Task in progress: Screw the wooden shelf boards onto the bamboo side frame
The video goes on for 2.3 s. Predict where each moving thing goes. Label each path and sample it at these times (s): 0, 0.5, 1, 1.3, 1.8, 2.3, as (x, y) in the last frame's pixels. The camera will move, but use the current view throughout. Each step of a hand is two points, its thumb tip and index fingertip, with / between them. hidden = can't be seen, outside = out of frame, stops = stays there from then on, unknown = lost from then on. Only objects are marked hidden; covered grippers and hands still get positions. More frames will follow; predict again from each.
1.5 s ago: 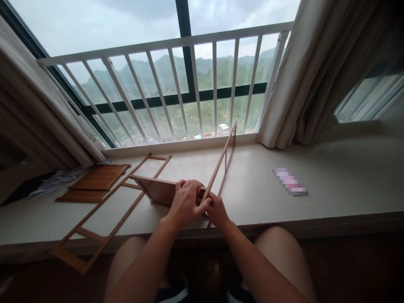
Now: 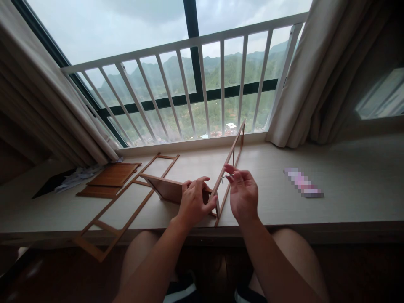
right hand: (236, 172)/(235, 174) (213, 202)/(211, 196) (205, 200)/(202, 194) (207, 202)/(204, 200) (206, 202)/(205, 202) (207, 202)/(202, 199)

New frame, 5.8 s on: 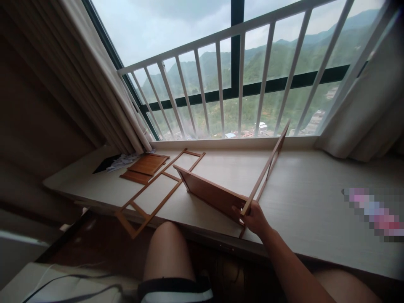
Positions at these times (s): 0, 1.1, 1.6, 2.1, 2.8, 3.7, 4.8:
wooden shelf board: (211, 194) (214, 197) (213, 196) (212, 194) (202, 186) (204, 185) (210, 184)
right hand: (234, 208)/(236, 205) (234, 210)/(240, 211) (233, 210)/(239, 210) (233, 208)/(238, 210) (235, 210)/(231, 201) (237, 217)/(239, 211) (237, 211)/(243, 209)

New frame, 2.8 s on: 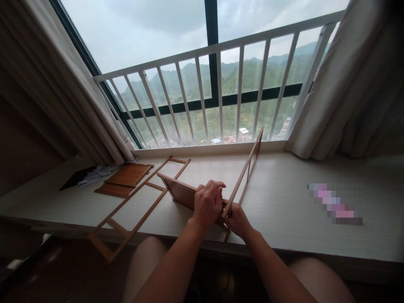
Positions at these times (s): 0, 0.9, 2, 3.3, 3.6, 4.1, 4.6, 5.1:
wooden shelf board: (186, 194) (187, 193) (193, 191) (194, 191) (194, 192) (194, 192) (192, 191) (189, 189)
bamboo side frame: (246, 177) (246, 176) (250, 175) stops
left hand: (220, 190)/(225, 189) (221, 190)/(226, 189) (235, 192)/(240, 194) (237, 192)/(240, 191) (238, 192)/(239, 188) (237, 192)/(239, 191) (237, 193)/(238, 194) (233, 194)/(233, 192)
right hand: (219, 215)/(214, 207) (220, 222)/(223, 216) (221, 215)/(226, 213) (239, 191)/(238, 187) (243, 188)/(241, 189) (248, 201)/(247, 203) (225, 215)/(230, 217) (223, 211)/(229, 215)

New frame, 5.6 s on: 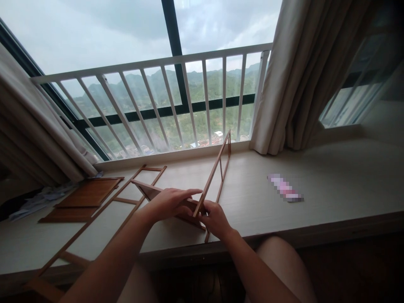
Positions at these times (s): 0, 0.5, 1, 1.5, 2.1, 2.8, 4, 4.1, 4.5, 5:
left hand: (193, 213)/(202, 193) (201, 224)/(207, 197) (201, 225)/(206, 198) (201, 225)/(207, 199) (201, 224)/(207, 198) (202, 223)/(207, 197) (202, 220)/(207, 197) stops
right hand: (195, 214)/(199, 215) (197, 215)/(202, 216) (211, 211)/(207, 201) (210, 210)/(209, 210) (202, 212)/(206, 213) (202, 209)/(206, 210) (200, 205)/(208, 212) (200, 205)/(208, 213) (203, 202)/(209, 211) (202, 202)/(208, 210)

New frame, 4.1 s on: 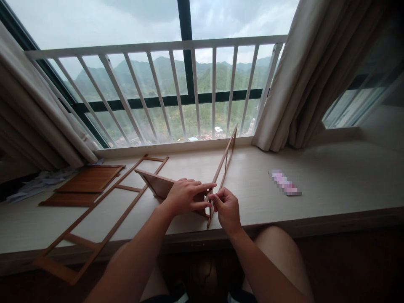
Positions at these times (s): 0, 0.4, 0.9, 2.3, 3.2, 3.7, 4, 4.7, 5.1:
metal hex key: hidden hidden hidden hidden hidden hidden (235, 206) (226, 213) (228, 211)
right hand: (210, 192)/(216, 200) (213, 189)/(218, 199) (212, 189)/(217, 198) (213, 192)/(210, 198) (219, 202)/(215, 199) (231, 211)/(227, 209) (239, 207)/(231, 206) (228, 215)/(226, 216) (230, 214)/(225, 213)

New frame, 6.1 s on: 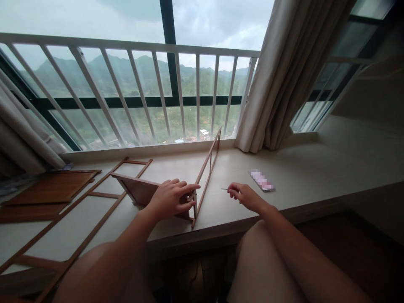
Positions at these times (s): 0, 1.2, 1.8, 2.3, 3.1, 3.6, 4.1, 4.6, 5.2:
wooden shelf board: (146, 193) (150, 185) stops
bamboo side frame: (208, 172) (205, 167) (202, 167) stops
metal hex key: (227, 189) (233, 180) (225, 181) (207, 196) (203, 195) stops
left hand: (194, 203)/(199, 189) (193, 203)/(200, 188) (194, 204)/(200, 188) (195, 204)/(199, 188) (195, 204)/(200, 187) (196, 204)/(200, 188) (197, 205)/(200, 188) (198, 206)/(200, 188) (192, 195)/(200, 188)
right hand: (229, 191)/(229, 195) (233, 183)/(232, 187) (223, 181)/(227, 188) (216, 197)/(211, 195) (211, 197)/(204, 191) (211, 196)/(204, 191) (207, 197)/(204, 199) (210, 199)/(206, 194) (211, 199)/(204, 193)

